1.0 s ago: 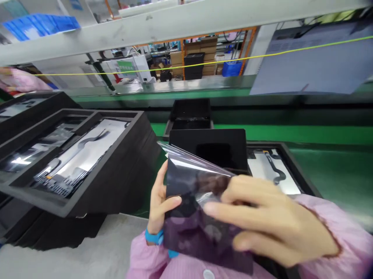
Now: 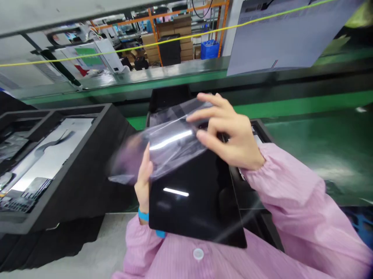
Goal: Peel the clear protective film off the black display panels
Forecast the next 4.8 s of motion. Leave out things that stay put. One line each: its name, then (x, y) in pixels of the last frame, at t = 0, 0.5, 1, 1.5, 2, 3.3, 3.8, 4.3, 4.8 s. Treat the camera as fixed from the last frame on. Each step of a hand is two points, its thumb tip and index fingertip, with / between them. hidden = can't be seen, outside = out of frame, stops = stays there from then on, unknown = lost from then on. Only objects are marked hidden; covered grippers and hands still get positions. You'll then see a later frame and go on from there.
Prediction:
black display panel: (194, 182) (191, 181) (193, 185) (200, 192) (185, 194) hidden outside outside hidden
clear protective film: (160, 143) (170, 132) (163, 130) (176, 107) (173, 136) hidden hidden hidden hidden
black foam tray with one panel: (256, 139) (256, 139) (256, 139) (256, 139) (256, 139) (256, 139) (256, 139) (230, 183) (238, 185)
left hand: (152, 164)/(149, 146) (158, 159)/(156, 143) unknown
right hand: (198, 137)/(212, 149) (197, 116)/(211, 131) (200, 113)/(213, 129) (218, 108)/(225, 125) (188, 125)/(196, 143) unknown

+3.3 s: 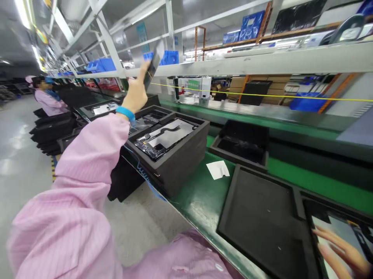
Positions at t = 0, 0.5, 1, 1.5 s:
black display panel: hidden (145, 118) (162, 152) hidden
black foam tray with one panel: (294, 229) (294, 229) (310, 246) (291, 234)

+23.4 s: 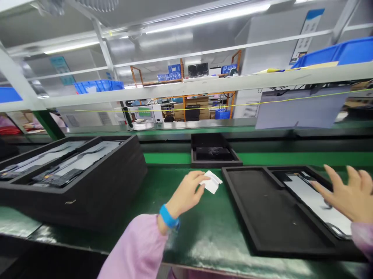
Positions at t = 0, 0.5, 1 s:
white wiping cloth: (211, 182) (183, 189) (178, 202)
left hand: (200, 187)/(206, 181) (190, 193)/(192, 187) (197, 164)/(194, 162)

